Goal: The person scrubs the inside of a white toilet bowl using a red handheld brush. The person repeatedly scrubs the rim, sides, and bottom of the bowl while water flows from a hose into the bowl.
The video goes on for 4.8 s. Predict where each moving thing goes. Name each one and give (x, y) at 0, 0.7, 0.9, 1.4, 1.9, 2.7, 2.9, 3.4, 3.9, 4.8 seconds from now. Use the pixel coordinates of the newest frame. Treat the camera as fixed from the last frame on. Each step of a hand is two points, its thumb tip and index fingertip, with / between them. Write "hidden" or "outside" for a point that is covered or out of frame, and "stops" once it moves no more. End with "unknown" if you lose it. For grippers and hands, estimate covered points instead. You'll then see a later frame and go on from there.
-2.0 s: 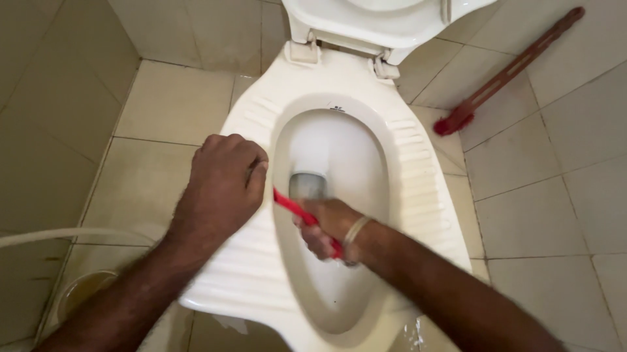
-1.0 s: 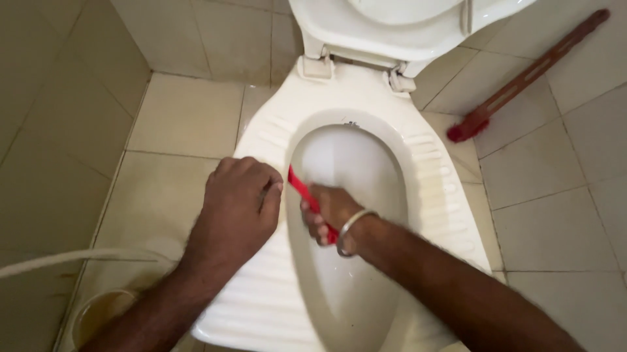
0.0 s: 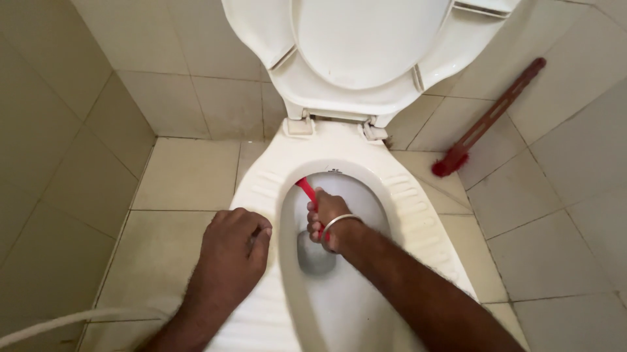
small bright red handheld brush: (311, 194) (311, 319) (304, 300) outside (412, 258) (413, 234) (417, 241) (352, 195) (354, 191) outside
right hand: (312, 194)/(307, 212) (318, 305)/(341, 337) (312, 291)/(328, 318) outside (391, 322)/(387, 308) (382, 277)/(381, 263) (387, 279)/(384, 266) (360, 203)/(370, 207) (367, 207)/(369, 206) (380, 348)/(397, 325)

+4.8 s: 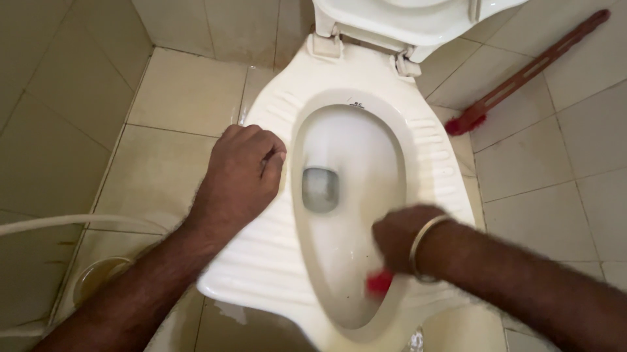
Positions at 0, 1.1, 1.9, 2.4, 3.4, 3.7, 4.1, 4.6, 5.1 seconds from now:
small bright red handheld brush: (381, 280) (334, 272) (304, 223) (292, 196) (314, 151) (353, 149) (298, 140) (272, 119) (293, 68)
left hand: (278, 155)/(275, 155) (279, 155)/(277, 153) (276, 157)/(276, 153) (274, 152)/(274, 150) (276, 150)/(277, 149) (279, 151)/(278, 149) (301, 159)/(298, 139) (273, 146)/(269, 120) (275, 86)/(271, 75)
right hand: (378, 273)/(396, 255) (345, 281)/(333, 275) (318, 229)/(316, 240) (291, 204)/(293, 211) (316, 161)/(313, 165) (364, 171)/(357, 154) (291, 217)/(312, 140) (353, 203)/(362, 124) (399, 148)/(402, 122)

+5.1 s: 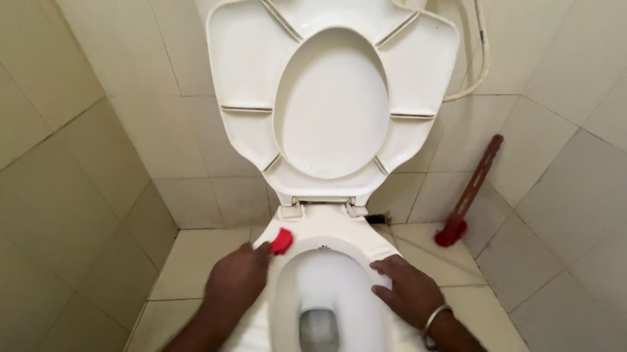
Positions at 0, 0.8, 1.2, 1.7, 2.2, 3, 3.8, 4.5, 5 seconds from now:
small bright red handheld brush: (278, 244) (280, 224) (282, 229) (273, 309) outside outside outside outside outside
left hand: (266, 260)/(263, 252) (261, 238)/(261, 242) (266, 247)/(267, 248) (254, 319)/(264, 307) outside outside outside outside outside
right hand: (377, 290)/(374, 267) (379, 287)/(379, 275) (379, 291)/(379, 281) (380, 290)/(380, 281) (380, 290)/(381, 284) (380, 288)/(382, 283) (379, 292)/(380, 288) (381, 285)/(382, 281) (389, 272)/(386, 274)

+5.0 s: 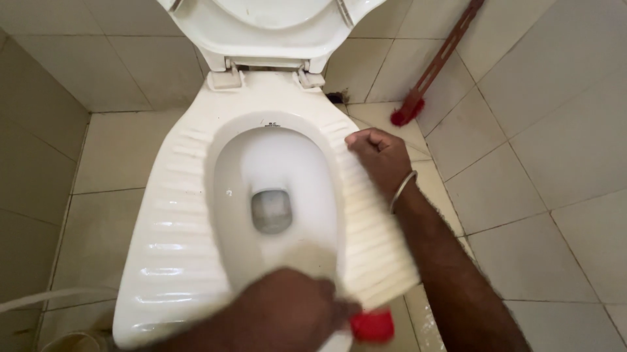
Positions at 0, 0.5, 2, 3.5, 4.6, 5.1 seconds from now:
small bright red handheld brush: (366, 325) (347, 248) (324, 124) (300, 118) (317, 168) (325, 219)
left hand: (334, 313)/(352, 300) (314, 268)/(325, 251) (321, 148)/(320, 145) (279, 148)/(288, 116) (316, 173)/(319, 176) (321, 219)/(326, 220)
right hand: (351, 141)/(348, 144) (392, 117)/(365, 138) (387, 112)/(368, 131) (383, 116)/(371, 137) stops

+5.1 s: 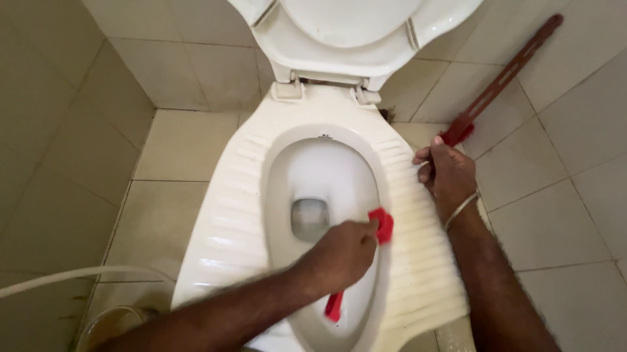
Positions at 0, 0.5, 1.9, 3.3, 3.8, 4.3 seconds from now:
small bright red handheld brush: (373, 235) outside (366, 292) outside (363, 334) (402, 287)
left hand: (371, 234)/(373, 236) outside (350, 313)/(358, 297) outside outside/(341, 343) (385, 313)/(394, 290)

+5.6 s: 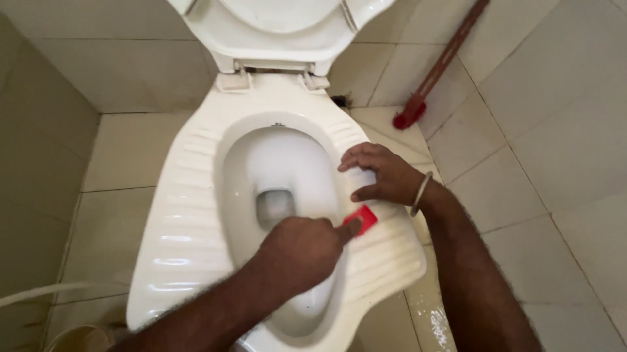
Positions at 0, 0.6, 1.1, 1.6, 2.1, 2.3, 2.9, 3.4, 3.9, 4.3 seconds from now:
small bright red handheld brush: (358, 222) (276, 310) (184, 238) (219, 312) (192, 335) (174, 280) (229, 308) (246, 322) (241, 326) (215, 292)
left hand: (332, 253)/(344, 236) (240, 321)/(233, 319) (150, 301)/(191, 265) (179, 324)/(199, 308) (143, 343)/(164, 323) (150, 334)/(150, 332) outside/(211, 310) outside/(242, 301) outside/(220, 337) (207, 336)/(220, 313)
right hand: (355, 202)/(343, 172) (352, 181)/(347, 165) (349, 183)/(345, 167) (346, 185)/(342, 167) (343, 188)/(341, 167) (336, 187)/(339, 171) (417, 252)/(424, 242) (445, 255)/(450, 249) (459, 242)/(463, 242) (472, 243)/(476, 249)

